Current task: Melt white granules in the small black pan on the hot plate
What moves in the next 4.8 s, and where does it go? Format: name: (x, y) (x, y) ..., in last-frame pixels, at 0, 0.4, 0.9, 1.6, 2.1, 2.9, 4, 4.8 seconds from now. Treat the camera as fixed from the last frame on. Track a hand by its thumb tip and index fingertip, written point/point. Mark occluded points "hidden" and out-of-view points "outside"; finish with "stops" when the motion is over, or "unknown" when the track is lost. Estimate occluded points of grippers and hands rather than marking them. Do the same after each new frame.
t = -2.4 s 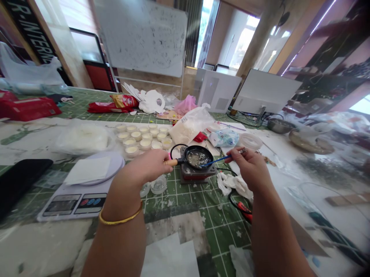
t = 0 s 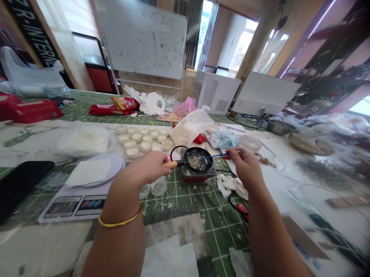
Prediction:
right hand: (230, 150)/(227, 153) (227, 151)/(224, 154) (231, 149)/(229, 151) (224, 151)/(221, 153) (230, 149)/(228, 152) (230, 151)/(228, 155) (235, 147)/(233, 156) (240, 146)/(236, 155)

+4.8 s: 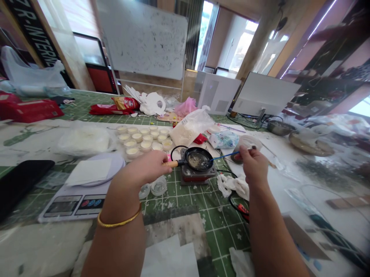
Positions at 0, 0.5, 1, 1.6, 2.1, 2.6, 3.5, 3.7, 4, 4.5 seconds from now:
thin blue brush: (225, 155) (215, 152) (211, 162) (219, 159) (220, 156) (217, 157) (254, 167) (229, 188) (192, 220) (187, 216)
left hand: (172, 168)/(164, 171) (173, 168)/(164, 171) (174, 169)/(165, 172) (178, 167)/(165, 172) (178, 165)/(166, 171) (180, 162)/(167, 172) (182, 168)/(172, 171) (182, 166)/(172, 171) (185, 166)/(175, 172) (186, 162)/(175, 175)
right hand: (240, 145)/(236, 154) (229, 147)/(227, 150) (225, 150)/(222, 154) (234, 148)/(229, 153) (232, 148)/(228, 153) (230, 149)/(226, 152) (272, 143)/(259, 149) (191, 232)/(183, 231) outside/(153, 271) (160, 261)/(156, 261)

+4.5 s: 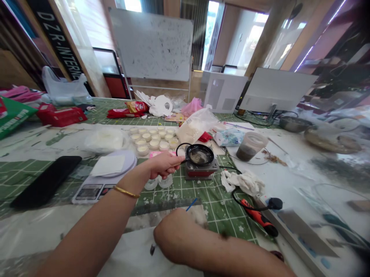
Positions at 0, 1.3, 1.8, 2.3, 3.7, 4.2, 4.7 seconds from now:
small black pan with wooden handle: (199, 155) (176, 156) (145, 168) hidden (138, 169) (145, 171) (147, 173)
thin blue brush: (190, 206) (189, 209) (190, 214) (190, 215) (190, 216) (191, 201) (192, 179)
left hand: (188, 156)/(178, 168) (156, 173)/(149, 187) (121, 188)/(114, 204) unknown
right hand: (165, 241)/(162, 241) (164, 244)/(160, 247) (164, 246)/(158, 243) (165, 244)/(157, 240) (163, 243)/(157, 239) (152, 230)/(158, 233) (180, 186)/(179, 189)

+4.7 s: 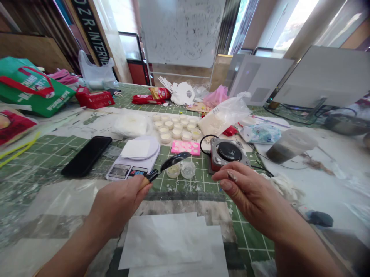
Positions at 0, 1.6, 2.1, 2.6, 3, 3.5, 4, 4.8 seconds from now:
small black pan with wooden handle: (174, 161) (174, 163) (174, 161) (174, 163) (174, 148) (208, 174) (214, 166) (222, 160)
thin blue brush: (232, 176) (203, 181) (214, 198) stops
crumpled white tissue: (264, 269) (264, 269) (264, 269) outside (258, 250) (229, 188) (210, 182) (236, 174)
left hand: (149, 186)/(138, 192) (149, 188)/(136, 191) (149, 187)/(133, 190) (149, 187)/(136, 192) (153, 178)/(157, 190) (201, 211)/(195, 227) (215, 218)/(193, 243) (222, 217)/(215, 231)
right hand: (221, 183)/(214, 185) (206, 192)/(212, 195) (255, 212)/(262, 221) outside unknown

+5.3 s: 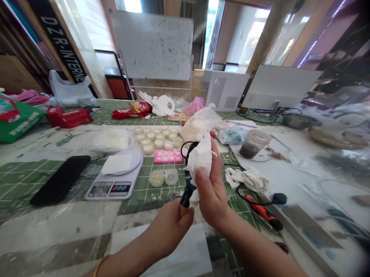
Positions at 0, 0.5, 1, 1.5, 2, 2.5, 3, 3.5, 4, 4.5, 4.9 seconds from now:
small black pan with wooden handle: (191, 160) (189, 169) (190, 206) (204, 171) (186, 160) (201, 160) (207, 151) (182, 125) (170, 122) (172, 121) (173, 121)
crumpled white tissue: (200, 158) (220, 135) (176, 189) (190, 172) (237, 202) (222, 240) (222, 240) (231, 236) (207, 152) (200, 155) (194, 150)
left hand: (191, 211)/(182, 221) (197, 225)/(185, 232) (203, 234)/(184, 248) (189, 208)/(188, 214) (170, 189)/(163, 196) (209, 190)/(205, 203) (206, 167)/(206, 176) (181, 145)/(180, 155) (177, 142)/(178, 151) (182, 143)/(181, 153) (183, 143)/(182, 153)
right hand: (201, 168)/(209, 141) (221, 144)/(218, 130) (182, 192)/(169, 181) (209, 171)/(194, 172) (243, 202)/(222, 189) (215, 218)/(208, 219) (216, 214)/(211, 222) (235, 229)/(229, 233) (209, 155)/(207, 157) (204, 154)/(201, 154) (198, 151)/(196, 152)

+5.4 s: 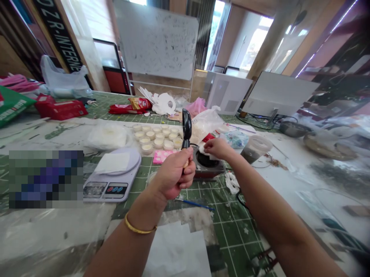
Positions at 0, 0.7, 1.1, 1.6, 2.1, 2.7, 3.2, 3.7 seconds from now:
small black pan with wooden handle: (187, 125) (195, 129) (199, 131) (207, 140) (213, 153) (214, 157) stops
crumpled white tissue: (205, 149) (225, 189) (222, 154) (248, 219) (227, 212) (232, 235) stops
left hand: (194, 149)/(191, 160) (201, 156)/(195, 167) (201, 157)/(197, 167) (206, 164)/(200, 176) (210, 173)/(207, 184) (198, 171)/(197, 181) (183, 151)/(188, 156) (174, 150)/(169, 152)
right hand: (206, 152)/(205, 152) (221, 185)/(220, 184) (223, 152)/(220, 149) (254, 219)/(245, 222) (232, 209)/(220, 209) (235, 202)/(231, 200) (230, 181)/(231, 163) (206, 181)/(200, 172)

